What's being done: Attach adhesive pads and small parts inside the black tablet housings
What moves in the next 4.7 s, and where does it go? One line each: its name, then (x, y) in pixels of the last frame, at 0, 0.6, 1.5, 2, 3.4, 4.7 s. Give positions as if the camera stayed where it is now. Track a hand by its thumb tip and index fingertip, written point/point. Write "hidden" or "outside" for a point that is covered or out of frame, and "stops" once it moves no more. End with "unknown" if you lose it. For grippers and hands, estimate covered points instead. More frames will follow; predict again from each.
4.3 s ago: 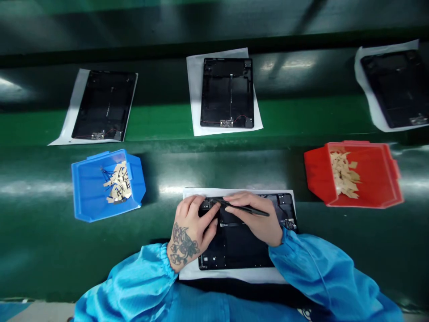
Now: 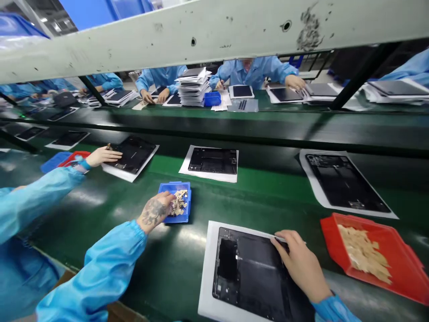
black tablet housing: (261, 274) (260, 286) stops
white protective sheet: (253, 274) (256, 285) stops
black tweezers: (282, 240) (286, 243) (377, 284) outside outside (423, 295)
small amber adhesive part with wire: hidden (180, 201) (330, 263) (388, 273) (397, 275) (353, 251)
left hand: (173, 203)/(177, 203) (177, 209)/(179, 207) (334, 258)/(324, 249) (407, 281)/(386, 274) (410, 278)/(395, 276) (358, 250)/(345, 227)
right hand: (275, 239)/(275, 237) (278, 241)/(278, 237) (340, 267)/(339, 276) (389, 276)/(381, 279) (410, 281)/(399, 286) (406, 279)/(392, 271)

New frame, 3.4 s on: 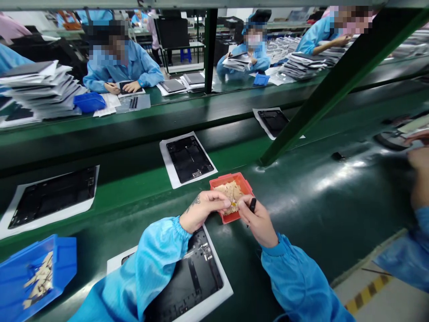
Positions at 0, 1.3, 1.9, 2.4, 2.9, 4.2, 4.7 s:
black tweezers: (252, 207) (249, 205) (241, 217) (155, 250) (146, 299) (142, 319) (169, 304)
small amber adhesive part with wire: (233, 203) (215, 202) (176, 221) (157, 241) (128, 272) (120, 275) (152, 284)
left hand: (232, 204)/(231, 205) (214, 200)/(212, 184) (170, 219)/(178, 214) unknown
right hand: (240, 202)/(239, 207) (242, 200)/(238, 199) (245, 204)/(225, 212) (130, 268)/(135, 238) (120, 312)/(125, 298) (144, 300)/(125, 313) (182, 315)/outside

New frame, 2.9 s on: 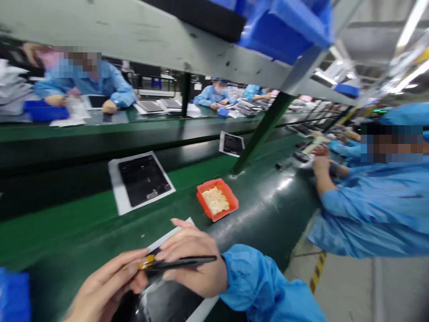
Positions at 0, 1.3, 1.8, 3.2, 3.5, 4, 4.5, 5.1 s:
black tweezers: (181, 263) (174, 290) (191, 277) (150, 235) stops
small amber adhesive part with wire: (147, 262) (140, 266) (169, 270) (131, 261) (132, 261) (129, 265) stops
left hand: (138, 264)/(147, 254) (130, 267)/(144, 252) (98, 266)/(156, 236) (125, 284)/(130, 268) (127, 283)/(132, 267) (122, 289)/(127, 271) (122, 282)/(126, 272) (123, 283)/(125, 273)
right hand: (162, 278)/(162, 268) (170, 278)/(155, 292) (202, 285)/(189, 292) (138, 240)/(146, 236) (138, 243)/(145, 241) (139, 244)/(143, 243) stops

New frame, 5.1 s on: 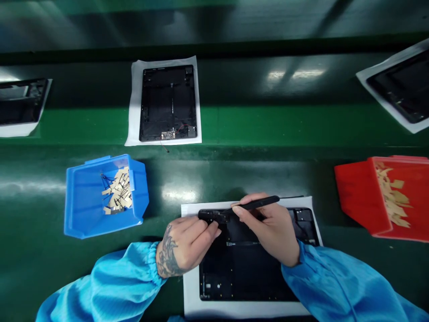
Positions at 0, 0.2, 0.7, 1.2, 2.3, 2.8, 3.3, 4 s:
black tweezers: (256, 204) (255, 204) (253, 203) (253, 204) (253, 205) (251, 215) (264, 224) (261, 205)
left hand: (214, 232)/(218, 225) (213, 232)/(217, 226) (211, 231)/(217, 225) (212, 231)/(218, 225) (217, 231)/(217, 213) stops
right hand: (236, 206)/(239, 205) (236, 207)/(238, 206) (234, 206)/(237, 206) (234, 206)/(236, 205) (234, 207)/(235, 205) (235, 213)/(236, 211) (243, 223)/(245, 217) (243, 205)/(250, 203)

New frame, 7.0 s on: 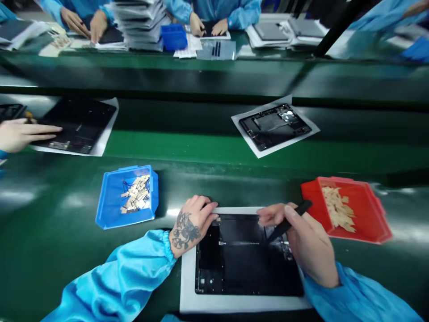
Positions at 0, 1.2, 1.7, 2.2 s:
black tablet housing: (247, 255) (245, 245) (244, 244) (200, 134)
black tablet housing: (275, 126) (263, 127) (267, 125) (312, 133)
white protective sheet: (242, 259) (240, 244) (239, 243) (198, 139)
white protective sheet: (275, 126) (261, 127) (266, 127) (311, 135)
black tweezers: (288, 222) (302, 118) (317, 116) (383, 124)
left hand: (215, 215)/(217, 207) (220, 210)/(216, 213) (217, 207)/(216, 212) (190, 96)/(193, 96)
right hand: (286, 207)/(275, 222) (294, 126)/(299, 124) (304, 120)/(305, 119) (366, 124)/(362, 124)

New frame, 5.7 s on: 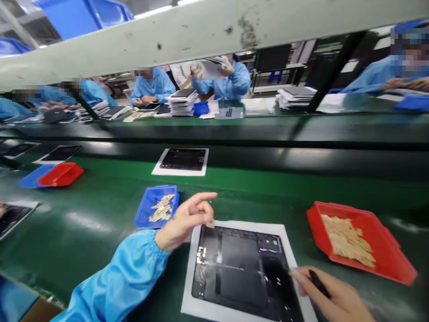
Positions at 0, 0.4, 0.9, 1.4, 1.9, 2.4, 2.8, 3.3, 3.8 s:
black tweezers: hidden (353, 272) (406, 276) (398, 275) (423, 274) outside (426, 275) (414, 278) (406, 277)
small amber adhesive part with wire: (210, 224) (319, 265) (360, 254) (365, 258) (353, 241) (350, 232) (381, 255) (369, 250) (368, 250)
left hand: (210, 217)/(214, 196) (325, 255)/(331, 236) (364, 249)/(352, 238) (372, 254)/(355, 247) (355, 238)/(346, 239) (349, 233)/(356, 231) (385, 255)/(374, 256) (370, 248)/(372, 253) (369, 250)/(375, 253)

